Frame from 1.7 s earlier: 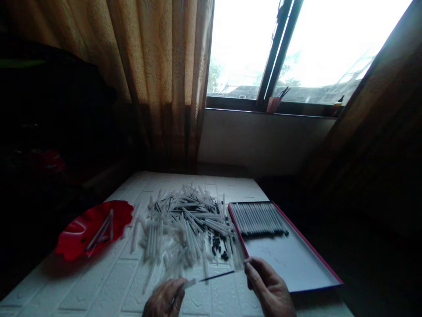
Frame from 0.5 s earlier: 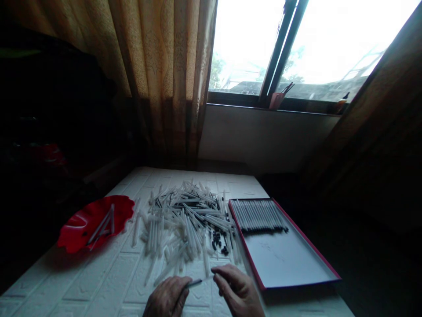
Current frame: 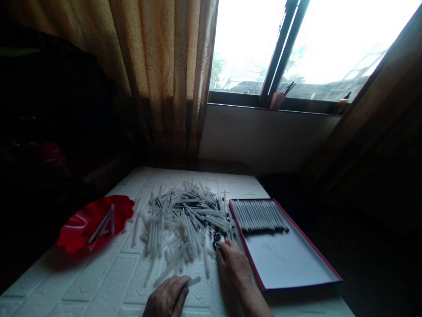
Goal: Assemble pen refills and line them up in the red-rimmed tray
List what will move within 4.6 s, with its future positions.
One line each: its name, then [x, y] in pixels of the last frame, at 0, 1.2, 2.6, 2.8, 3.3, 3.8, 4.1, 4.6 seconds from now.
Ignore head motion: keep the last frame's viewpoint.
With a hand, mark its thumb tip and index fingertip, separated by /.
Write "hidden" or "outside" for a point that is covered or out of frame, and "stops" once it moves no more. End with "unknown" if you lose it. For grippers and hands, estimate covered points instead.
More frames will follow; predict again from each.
translucent pen barrel: [189, 284] [191, 284] [196, 291] stops
small black end plug: hidden [210, 279] [206, 288] stops
left hand: [187, 294]/[191, 280] [189, 294]/[193, 280] [191, 299]/[197, 288] stops
right hand: [221, 250]/[215, 247] [212, 280]/[207, 275] [207, 283]/[209, 301] [208, 283]/[207, 296] [209, 289]/[206, 293] [207, 285]/[206, 294] [210, 290]/[207, 291] [206, 283]/[208, 297]

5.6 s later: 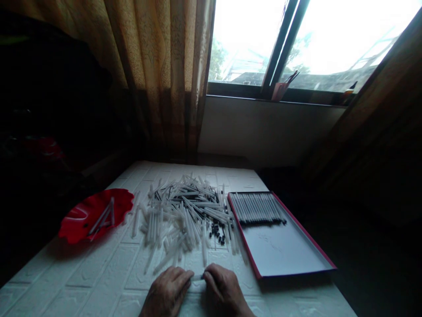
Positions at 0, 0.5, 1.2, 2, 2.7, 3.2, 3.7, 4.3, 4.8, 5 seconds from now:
translucent pen barrel: [193, 278] [192, 277] [195, 276] [202, 264] [202, 265] [202, 265] [202, 266] [197, 278] [194, 284] [193, 287]
clear pen cap: hidden hidden hidden hidden hidden hidden [179, 273] [176, 275] [182, 283] [183, 286]
left hand: [189, 285]/[195, 276] [190, 284]/[196, 274] [188, 278]/[188, 277] [169, 254]/[175, 248] [177, 258]/[182, 248] [168, 283]/[181, 272] [174, 275]/[180, 270] [175, 278]/[179, 271] [179, 288]/[185, 280] [181, 291]/[187, 283]
right hand: [205, 273]/[204, 283] [207, 276]/[204, 279] [207, 279]/[203, 275] [209, 271]/[204, 274] [207, 272]/[202, 271] [208, 272]/[203, 272] [208, 273]/[202, 268] [207, 282]/[197, 279] [205, 289]/[196, 284] [205, 290]/[200, 290]

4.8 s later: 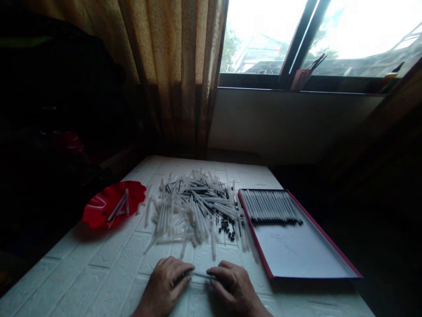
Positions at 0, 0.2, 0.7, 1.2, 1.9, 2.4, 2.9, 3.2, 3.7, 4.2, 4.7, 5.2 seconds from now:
translucent pen barrel: [203, 276] [202, 278] [200, 277] [199, 274] [235, 235] [262, 200] [254, 201] [253, 201] hidden hidden hidden hidden
clear pen cap: [192, 273] [193, 276] [192, 276] [192, 273] [224, 227] hidden hidden hidden hidden hidden hidden hidden
left hand: [188, 277]/[194, 270] [191, 281]/[196, 274] [190, 280]/[194, 277] [188, 276]/[195, 278] [182, 253]/[187, 258] unknown
right hand: [214, 281]/[205, 276] [214, 282]/[209, 281] [211, 280]/[210, 288] [209, 276]/[210, 287] [243, 243]/[236, 237] [264, 202]/[262, 201] [257, 202]/[254, 200] [258, 202]/[255, 200] [225, 221]/[221, 218] [215, 229]/[211, 216] [208, 243]/[209, 244] [208, 258]/[211, 256]

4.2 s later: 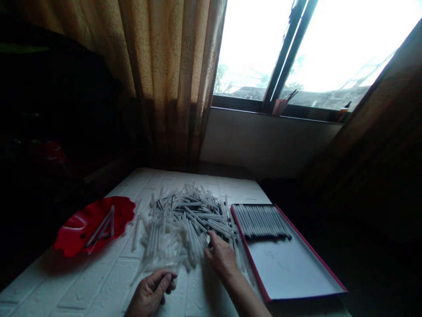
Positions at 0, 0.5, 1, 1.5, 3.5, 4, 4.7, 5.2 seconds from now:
translucent pen barrel: hidden [201, 281] [201, 284] [186, 297] hidden [186, 277] stops
left hand: [171, 275]/[176, 278] [174, 276]/[178, 279] [183, 295]/[183, 291] [193, 291]/[196, 295] unknown
right hand: [210, 250]/[206, 234] [204, 266]/[205, 267] [205, 285]/[208, 282] [198, 312]/[192, 308] [219, 223]/[216, 219] [220, 217]/[221, 212] [220, 221]/[221, 217] [230, 245]/[224, 244]

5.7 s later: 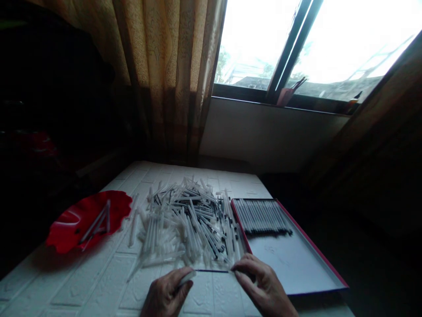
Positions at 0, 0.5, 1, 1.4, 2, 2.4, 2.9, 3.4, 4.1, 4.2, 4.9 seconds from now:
translucent pen barrel: [185, 278] [190, 287] [191, 288] [190, 289] [190, 287] [194, 290] [190, 283] stops
thin black ink refill: [213, 270] [217, 279] [218, 281] [215, 281] [214, 279] [201, 286] hidden hidden hidden hidden hidden
left hand: [191, 285]/[194, 272] [195, 293]/[198, 280] [195, 294]/[199, 282] [195, 294]/[198, 283] [195, 295]/[198, 281] [197, 296]/[197, 291] [193, 287]/[190, 296] stops
right hand: [236, 270]/[231, 276] [238, 273]/[234, 281] [239, 275]/[235, 284] [236, 275]/[232, 284] [235, 274]/[232, 284] [207, 283]/[199, 277] [204, 261]/[197, 246] [226, 242]/[219, 234] [214, 234]/[212, 236] [215, 234]/[212, 236] [214, 249]/[213, 245]

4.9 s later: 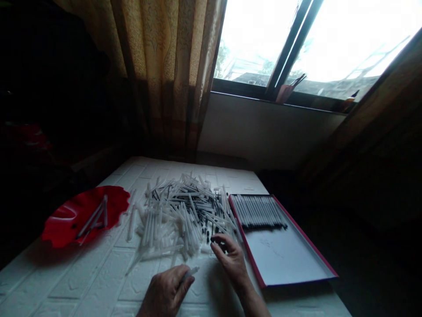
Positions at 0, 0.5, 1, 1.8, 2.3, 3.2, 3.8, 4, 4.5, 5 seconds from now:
translucent pen barrel: [189, 274] [189, 274] [192, 278] [193, 278] [192, 279] [195, 281] stops
small black end plug: [212, 240] [207, 266] [202, 274] [203, 273] [202, 274] [203, 277] [202, 279] stops
left hand: [193, 278]/[190, 286] [193, 281]/[195, 276] [195, 284]/[197, 277] [196, 284]/[197, 278] [196, 284]/[198, 279] [196, 287]/[197, 278] [198, 287]/[197, 282] stops
right hand: [212, 243]/[211, 239] [211, 266]/[207, 263] [204, 279]/[201, 275] [205, 276]/[203, 272] [205, 277]/[202, 274] [206, 278]/[202, 280] [204, 277]/[204, 286] [203, 275]/[206, 292] [208, 284]/[204, 283] [205, 275]/[208, 292]

